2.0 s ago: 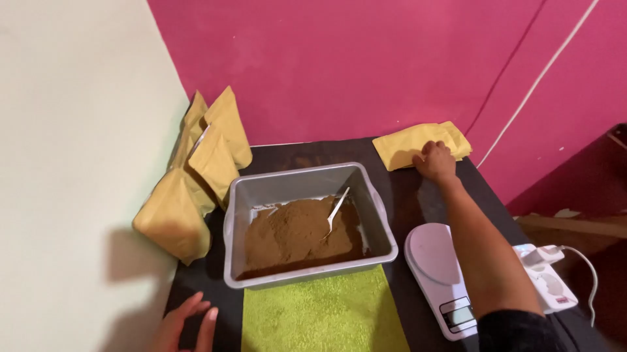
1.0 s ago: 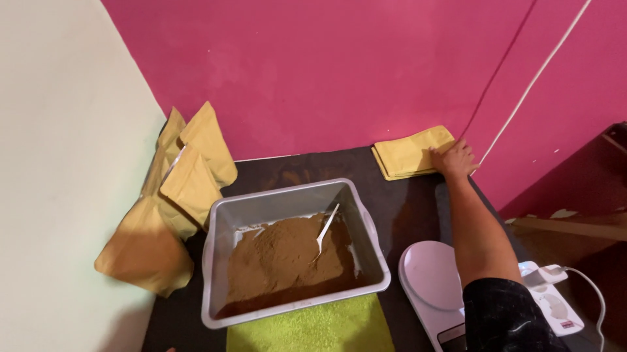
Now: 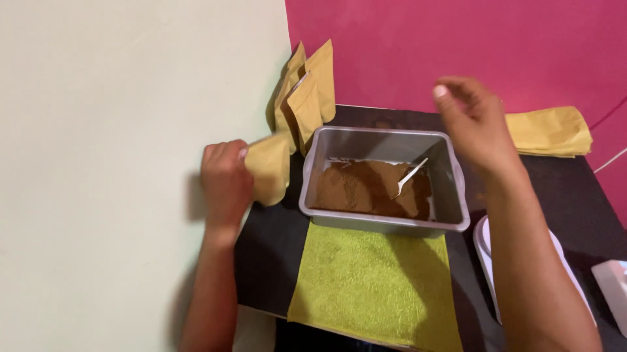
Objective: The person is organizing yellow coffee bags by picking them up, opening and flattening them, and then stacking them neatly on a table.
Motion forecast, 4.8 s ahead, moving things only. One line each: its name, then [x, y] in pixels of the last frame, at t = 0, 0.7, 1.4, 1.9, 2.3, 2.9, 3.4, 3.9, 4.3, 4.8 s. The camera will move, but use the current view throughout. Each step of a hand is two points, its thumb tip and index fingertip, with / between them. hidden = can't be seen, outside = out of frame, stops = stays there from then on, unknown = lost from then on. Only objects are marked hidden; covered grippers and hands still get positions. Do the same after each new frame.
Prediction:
yellow stand-up coffee pouch: [265, 168] [408, 287] [414, 297] [415, 296] [416, 297] [427, 328] [431, 279] [420, 271] [400, 271] [404, 270]
left hand: [236, 150]/[247, 156] [406, 249]/[415, 230] [425, 265]/[435, 256] [427, 267]/[431, 259] [425, 268]/[434, 262] [401, 260]/[423, 281] [402, 267]/[409, 273] [410, 272]/[419, 281] [382, 326]/[373, 282] [380, 313]/[376, 291]
right hand: [438, 91]/[436, 83] [436, 290]/[430, 243] [444, 286]/[433, 268] [443, 289]/[434, 271] [445, 290]/[438, 280] [455, 296]/[441, 301] [486, 250]/[464, 247] [382, 321]/[390, 268] [382, 323]/[386, 289] [379, 313]/[385, 285]

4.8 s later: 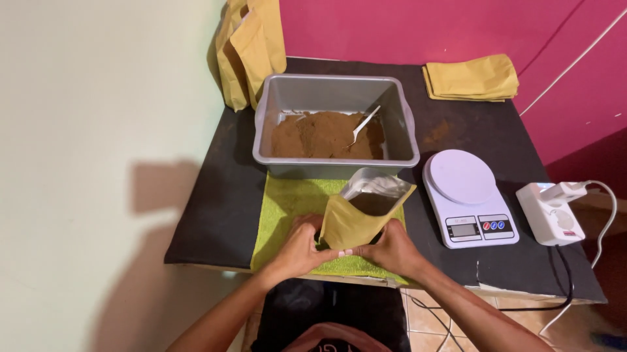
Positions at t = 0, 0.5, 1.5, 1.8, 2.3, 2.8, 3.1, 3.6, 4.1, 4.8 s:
yellow stand-up coffee pouch: [362, 211] [365, 216] [367, 222] [365, 225] [364, 219] [367, 210] [367, 216] [365, 215] [362, 200] [365, 205]
left hand: [343, 251]/[338, 231] [340, 244]/[339, 237] [349, 240]/[349, 226] [349, 235]/[348, 232] [352, 229]/[350, 231] [380, 260]/[353, 185] [344, 258]/[338, 236] [340, 245]/[333, 233] [326, 238]/[324, 233] [343, 243]/[340, 236]
right hand: [342, 252]/[346, 226] [341, 247]/[344, 212] [353, 247]/[356, 207] [365, 248]/[366, 222] [363, 247]/[369, 205] [379, 245]/[374, 170] [348, 257]/[350, 220] [355, 257]/[358, 227] [370, 234]/[374, 239] [353, 244]/[351, 225]

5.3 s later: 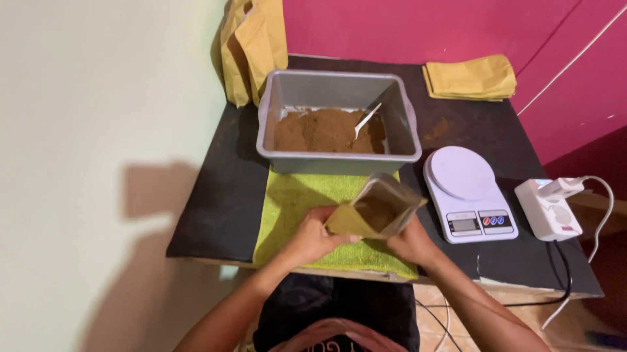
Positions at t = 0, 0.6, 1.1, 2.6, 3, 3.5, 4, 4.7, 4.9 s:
left hand: [359, 233]/[355, 223] [369, 230]/[356, 213] [363, 221]/[357, 219] [345, 245]/[337, 237] [351, 237]/[352, 217] [356, 234]/[353, 218] [360, 222]/[352, 215] [377, 244]/[345, 159] [393, 248]/[352, 157]
right hand: [358, 241]/[362, 200] [355, 230]/[359, 214] [355, 224]/[362, 210] [346, 237]/[349, 212] [352, 242]/[356, 216] [360, 236]/[361, 209] [361, 230]/[366, 209] [420, 224]/[405, 152] [421, 224]/[394, 151]

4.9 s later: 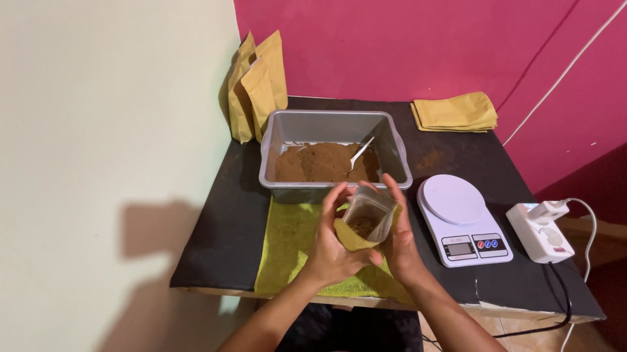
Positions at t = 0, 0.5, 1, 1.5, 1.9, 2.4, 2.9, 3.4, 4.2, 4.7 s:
yellow stand-up coffee pouch: [365, 220] [363, 233] [364, 230] stops
left hand: [386, 264]/[346, 183] [350, 268]/[345, 248] [346, 264]/[347, 247] [350, 261]/[355, 239] [357, 252]/[354, 235] [355, 239]/[351, 231] [357, 230]/[350, 232] [366, 228]/[359, 226] [368, 265]/[343, 211] [370, 282]/[346, 223]
right hand: [410, 240]/[384, 176] [350, 274]/[350, 241] [348, 264]/[351, 229] [357, 262]/[356, 228] [353, 249]/[353, 232] [362, 252]/[369, 245] [376, 219]/[374, 236] [355, 236]/[362, 199] [350, 245]/[357, 212] [356, 261]/[346, 219]

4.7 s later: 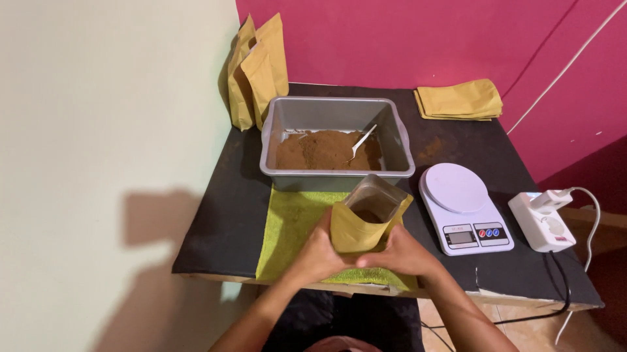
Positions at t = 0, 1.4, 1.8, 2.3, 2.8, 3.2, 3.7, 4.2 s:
left hand: [372, 270]/[348, 212] [358, 239]/[347, 237] [366, 229]/[359, 219] [354, 261]/[342, 239] [356, 261]/[329, 246] [322, 252]/[313, 256] [323, 252]/[308, 256] [328, 248]/[319, 239]
right hand: [360, 249]/[349, 208] [355, 238]/[357, 226] [359, 233]/[361, 220] [380, 222]/[393, 185] [390, 211]/[388, 191] [359, 207]/[351, 186] [386, 215]/[378, 186] [398, 239]/[392, 212]

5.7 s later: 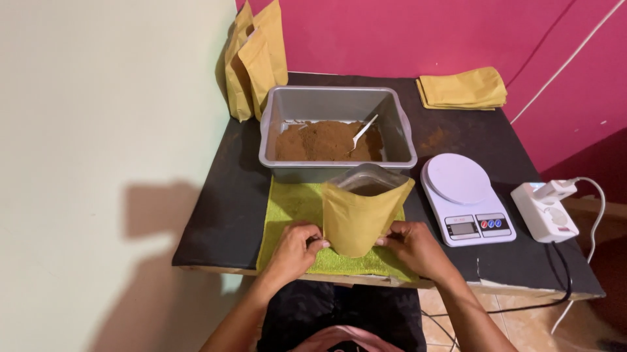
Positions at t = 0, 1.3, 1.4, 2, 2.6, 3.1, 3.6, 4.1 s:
yellow stand-up coffee pouch: [362, 210] [370, 200] [369, 196] [342, 199] [412, 155] [412, 127] [423, 128] [419, 111]
left hand: [325, 243]/[324, 244] [329, 238]/[333, 237] [329, 236]/[332, 236] [360, 250]/[353, 220] [463, 189]/[441, 171] [467, 149]/[437, 148] [293, 221]/[284, 198] [276, 222]/[264, 201]
right hand: [380, 243]/[381, 245] [378, 232]/[375, 231] [379, 233]/[382, 237] [377, 224]/[376, 221] [464, 210]/[487, 192] [458, 154]/[470, 145] [449, 126]/[456, 100] [437, 91]/[438, 70]

